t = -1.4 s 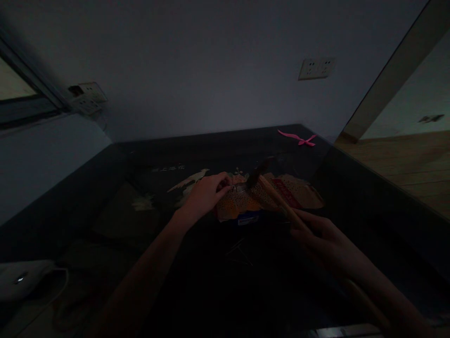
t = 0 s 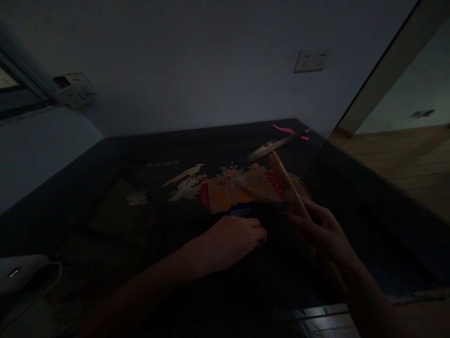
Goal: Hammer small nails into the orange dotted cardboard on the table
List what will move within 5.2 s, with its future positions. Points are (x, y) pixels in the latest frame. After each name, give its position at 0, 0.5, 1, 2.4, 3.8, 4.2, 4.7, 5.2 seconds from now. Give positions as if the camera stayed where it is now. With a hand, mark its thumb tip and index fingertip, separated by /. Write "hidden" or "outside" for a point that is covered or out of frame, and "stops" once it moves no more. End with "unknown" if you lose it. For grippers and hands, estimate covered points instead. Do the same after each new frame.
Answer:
wooden-handled hammer: (294, 193) (301, 193) (298, 194) (289, 185) (275, 202) stops
small metal nail: hidden hidden (244, 184) (233, 176) hidden hidden hidden hidden
left hand: (257, 240)/(263, 244) (261, 228)/(264, 227) (243, 185)/(246, 184) (232, 181)/(234, 176) (233, 182)/(232, 175) (232, 183)/(232, 174) (224, 183)/(229, 173) (223, 182)/(229, 169)
right hand: (289, 216)/(281, 198) (295, 215)/(287, 199) (293, 214)/(286, 200) (284, 208)/(269, 181) (274, 217)/(261, 200) (274, 217)/(262, 199) (273, 219)/(261, 200) (271, 219)/(258, 201)

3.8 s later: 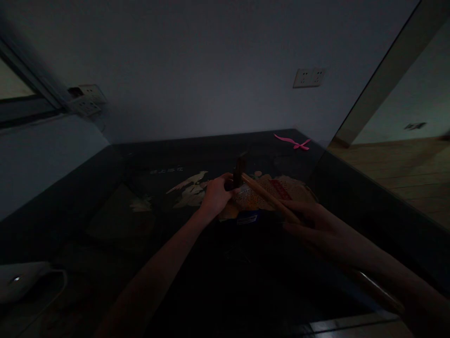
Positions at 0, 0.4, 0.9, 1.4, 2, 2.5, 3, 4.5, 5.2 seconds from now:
left hand: (239, 190)/(238, 182) (238, 191)/(238, 182) (230, 191)/(235, 180) (229, 189)/(235, 176) (230, 190)/(235, 177) (231, 188)/(235, 177) (229, 186)/(234, 175) (232, 191)/(237, 182) (234, 190)/(236, 181)

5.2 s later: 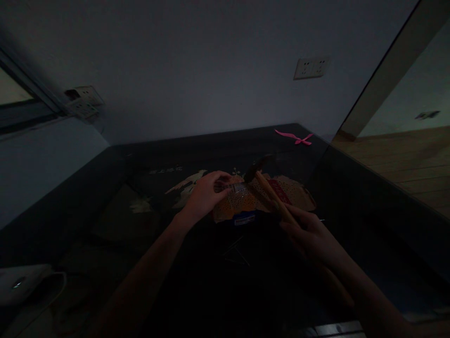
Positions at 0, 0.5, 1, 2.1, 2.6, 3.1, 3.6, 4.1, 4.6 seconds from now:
small metal nail: (236, 241) (236, 241) (236, 241) hidden (236, 241) (239, 250) (239, 180) (242, 183) (242, 183)
left hand: (231, 190)/(232, 181) (232, 188)/(233, 189) (232, 188)/(232, 189) (238, 253)/(241, 250) (226, 259)/(226, 261) (232, 246)/(236, 249) (237, 179)/(239, 175) (238, 182)/(240, 180) (239, 186)/(242, 182)

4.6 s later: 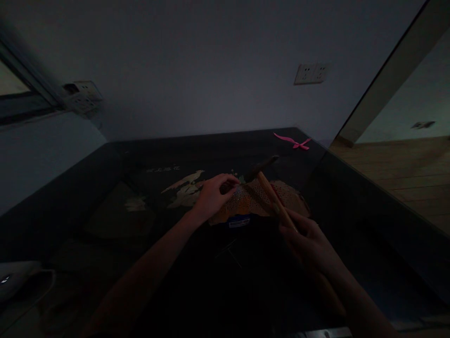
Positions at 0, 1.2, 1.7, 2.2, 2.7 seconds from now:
right hand: (277, 226)/(272, 208) (280, 233)/(268, 209) (279, 232)/(265, 209) (278, 235)/(265, 211) (275, 234)/(265, 210)

